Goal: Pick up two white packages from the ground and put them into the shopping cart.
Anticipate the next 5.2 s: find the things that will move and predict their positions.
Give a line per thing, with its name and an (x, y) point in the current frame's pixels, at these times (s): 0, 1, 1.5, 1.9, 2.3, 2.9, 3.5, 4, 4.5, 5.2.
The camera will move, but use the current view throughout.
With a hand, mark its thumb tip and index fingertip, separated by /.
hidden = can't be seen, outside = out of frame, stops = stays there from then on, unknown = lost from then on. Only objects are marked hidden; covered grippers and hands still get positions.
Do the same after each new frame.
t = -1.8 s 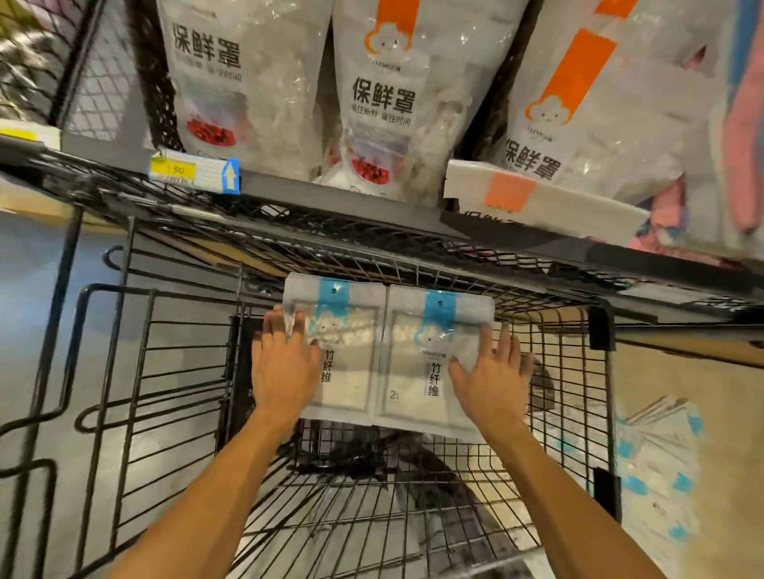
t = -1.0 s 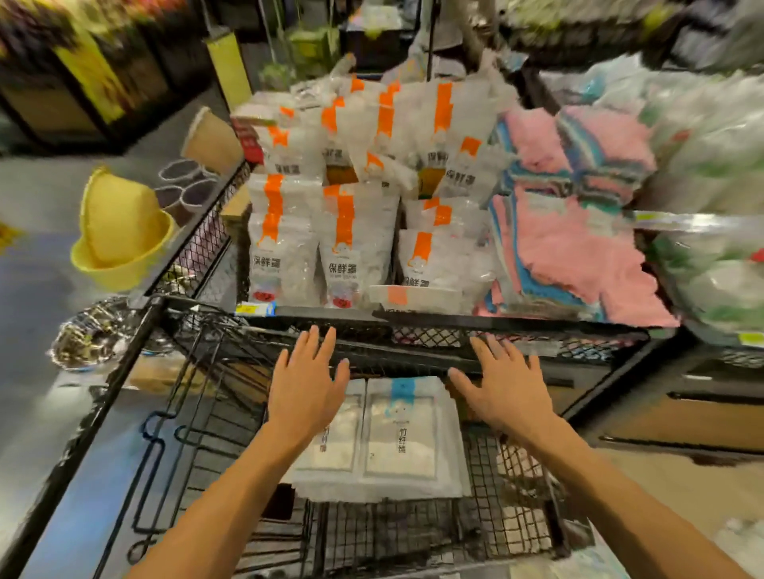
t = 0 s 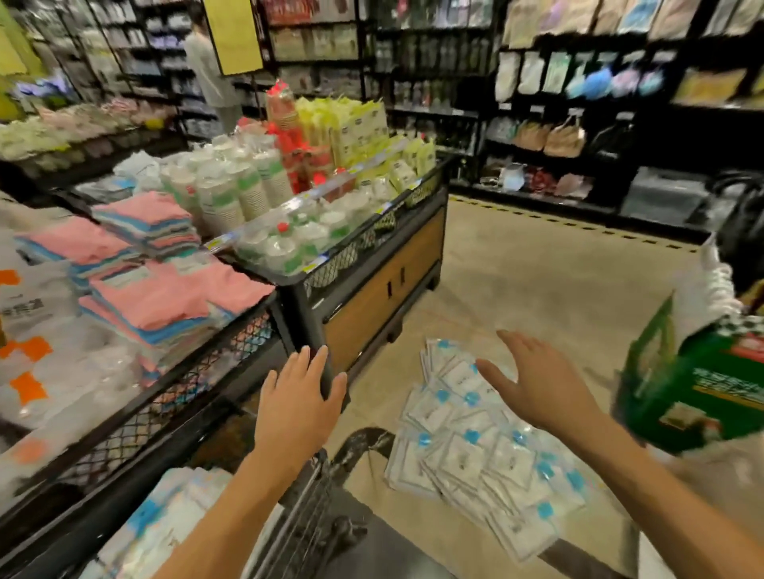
white cloth package with blue label: (463, 458) (463, 458) (463, 458) (463, 458) (463, 458) (462, 451) (461, 424) (453, 353) (393, 252) (313, 235)
white cloth package with blue label: (511, 460) (511, 460) (511, 460) (511, 460) (511, 460) (515, 458) (517, 440) (516, 357) (471, 244) (402, 190)
left hand: (342, 369)/(323, 338) (496, 323)/(485, 305) (478, 345)/(468, 341) (472, 390)/(463, 379) (464, 434)/(451, 421) (458, 448)/(449, 431) (453, 417)/(451, 409) (442, 348)/(439, 338) (379, 251)/(369, 242) (280, 246)/(253, 232)
right hand: (478, 356)/(497, 328) (610, 344)/(639, 335) (561, 358)/(592, 349) (533, 400)/(558, 395) (520, 446)/(544, 441) (517, 456)/(539, 462) (527, 440)/(532, 431) (527, 352)/(530, 342) (485, 237)/(487, 226) (408, 181)/(400, 160)

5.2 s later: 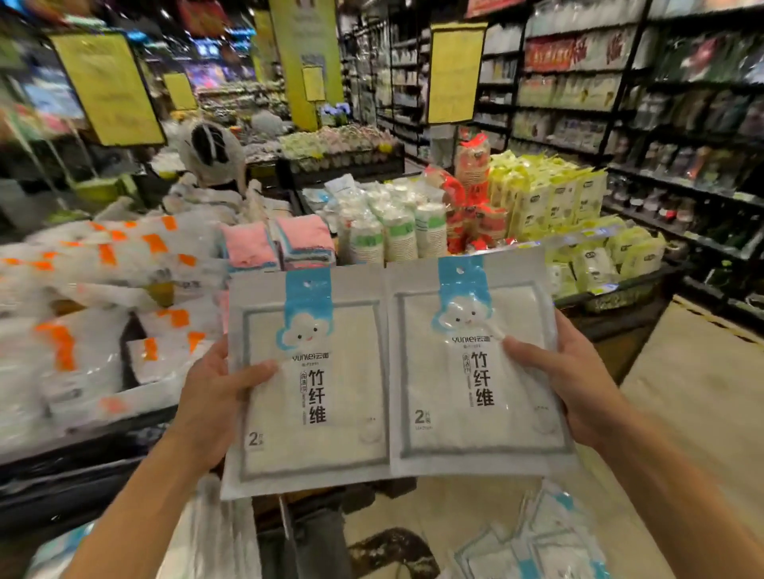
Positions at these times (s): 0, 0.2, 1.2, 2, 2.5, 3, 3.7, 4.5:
white cloth package with blue label: (308, 382) (214, 458) outside (11, 552) outside outside outside outside
white cloth package with blue label: (477, 364) (413, 401) outside (145, 473) (143, 530) (153, 545) (129, 549) (129, 549)
left hand: (274, 373)/(270, 336) (174, 450)/(171, 403) outside outside outside outside (14, 484)/(5, 474) outside/(11, 345)
right hand: (503, 346)/(508, 309) (439, 372)/(442, 329) (35, 490)/(58, 433) (166, 453)/(182, 431) (163, 513)/(175, 496) (165, 532)/(193, 507) (128, 456)/(161, 424) (91, 391)/(174, 353)

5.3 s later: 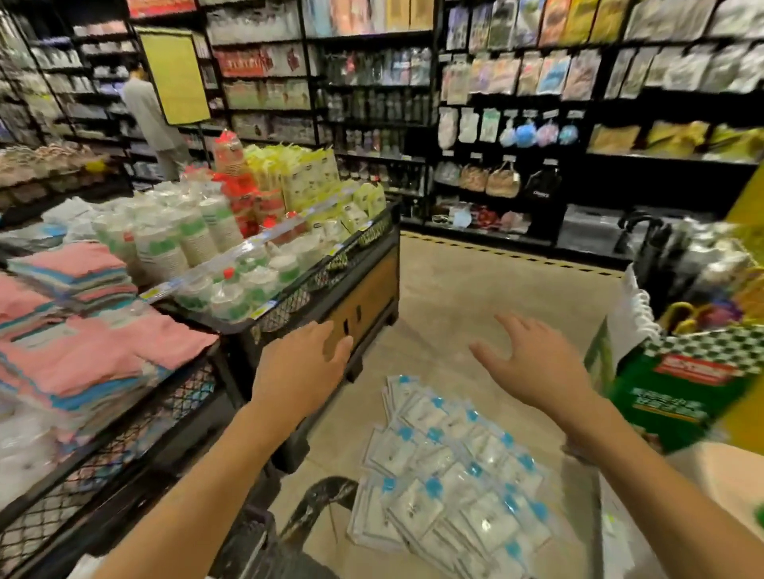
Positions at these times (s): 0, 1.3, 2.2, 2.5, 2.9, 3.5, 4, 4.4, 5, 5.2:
white cloth package with blue label: hidden (469, 499) (469, 499) (475, 499) (475, 462) (439, 355) (341, 287) (267, 323) outside outside
white cloth package with blue label: (489, 521) (489, 521) (489, 521) (506, 523) (517, 491) (500, 375) (428, 285) (362, 283) (243, 423) (167, 511)
left hand: (351, 334)/(334, 316) (434, 413)/(421, 406) (466, 502)/(462, 487) (469, 501)/(463, 496) (465, 461)/(463, 454) (423, 361)/(421, 352) (327, 296)/(315, 290) (245, 339)/(222, 330) outside outside
right hand: (470, 338)/(495, 308) (517, 433)/(548, 433) (500, 526)/(534, 539) (512, 533)/(527, 536) (530, 499)/(539, 492) (512, 373)/(515, 364) (436, 273)/(434, 266) (366, 264)/(356, 255) (240, 390)/(215, 380) (159, 469)/(133, 454)

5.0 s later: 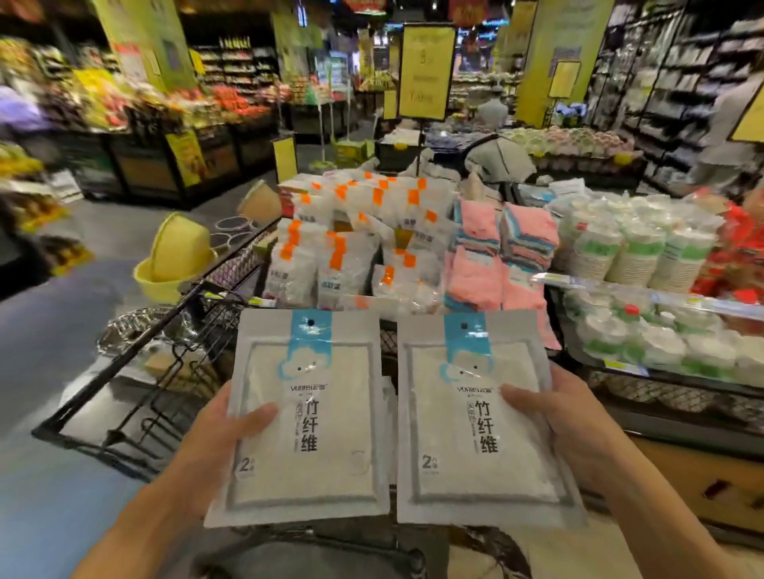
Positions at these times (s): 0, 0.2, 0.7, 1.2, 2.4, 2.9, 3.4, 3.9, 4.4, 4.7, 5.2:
white cloth package with blue label: (306, 415) (228, 406) (201, 385) (242, 374) (293, 402) (292, 399) (292, 399) (292, 399) (292, 399) hidden hidden
white cloth package with blue label: (481, 417) (398, 400) (337, 389) (349, 373) (351, 405) (346, 400) (346, 400) (346, 400) (346, 400) hidden hidden
left hand: (289, 411)/(278, 382) (209, 403)/(211, 378) (191, 389)/(194, 375) (229, 380)/(226, 373) (282, 403)/(272, 394) (283, 372)/(278, 363) (284, 322)/(278, 307) (303, 308)/(307, 289) (401, 386)/(420, 361) (510, 485)/(535, 447) outside
right hand: (503, 395)/(498, 369) (420, 377)/(421, 355) (358, 374)/(367, 359) (365, 363)/(373, 355) (362, 400)/(385, 396) (360, 377)/(381, 367) (371, 332)/(396, 323) (378, 331)/(415, 325) (497, 535)/(571, 560) outside outside

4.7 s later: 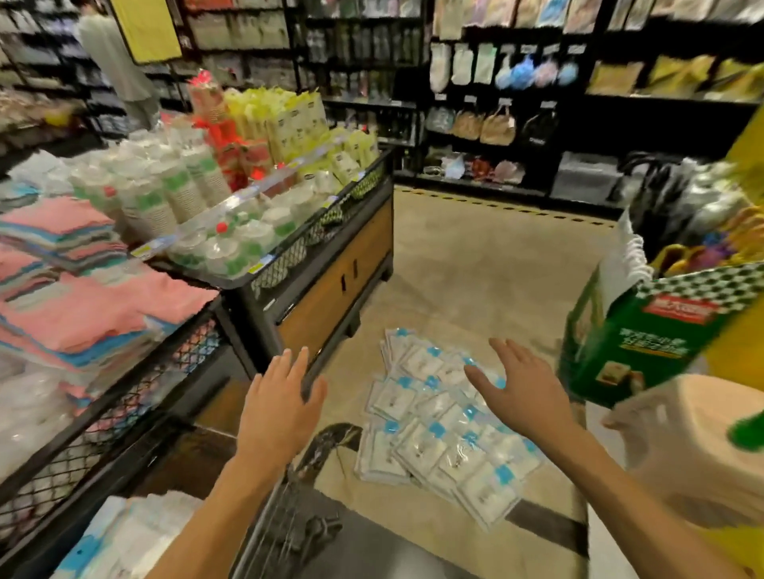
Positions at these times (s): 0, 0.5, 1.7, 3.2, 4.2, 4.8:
white cloth package with blue label: (421, 448) (421, 448) (421, 448) (428, 456) (410, 340) (319, 252)
white cloth package with blue label: (489, 492) (489, 492) (489, 492) (469, 494) (482, 356) (420, 231)
left hand: (323, 371)/(304, 340) (430, 341)/(414, 319) (430, 429)/(421, 415) (424, 452)/(421, 444) (409, 330)/(399, 330) (305, 246)/(298, 235)
right hand: (468, 364)/(492, 335) (565, 359)/(590, 348) (495, 466)/(520, 467) (479, 491)/(488, 486) (491, 343)/(493, 337) (429, 211)/(427, 202)

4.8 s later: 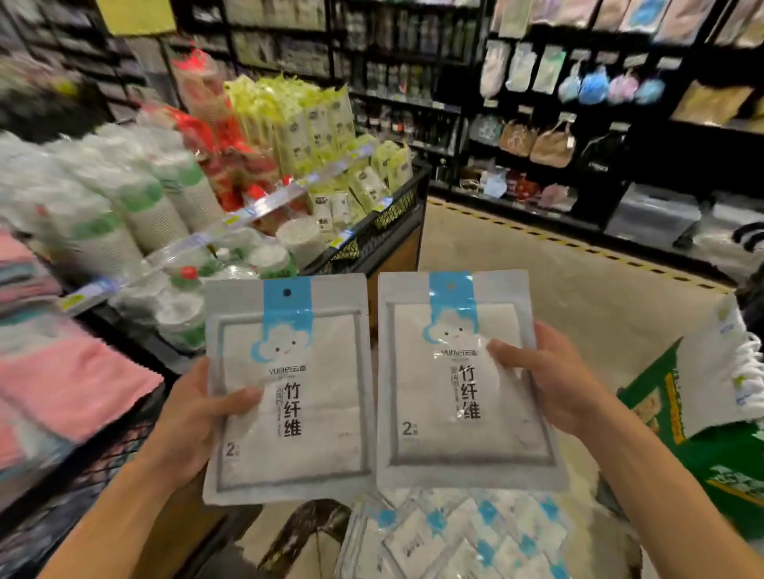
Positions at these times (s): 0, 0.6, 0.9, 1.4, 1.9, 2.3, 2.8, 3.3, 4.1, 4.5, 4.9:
white cloth package with blue label: (290, 389) hidden hidden hidden hidden outside outside outside outside stops
white cloth package with blue label: (466, 382) outside outside outside outside outside outside outside outside stops
right hand: (488, 351)/(484, 328) (217, 565)/(195, 514) outside unknown

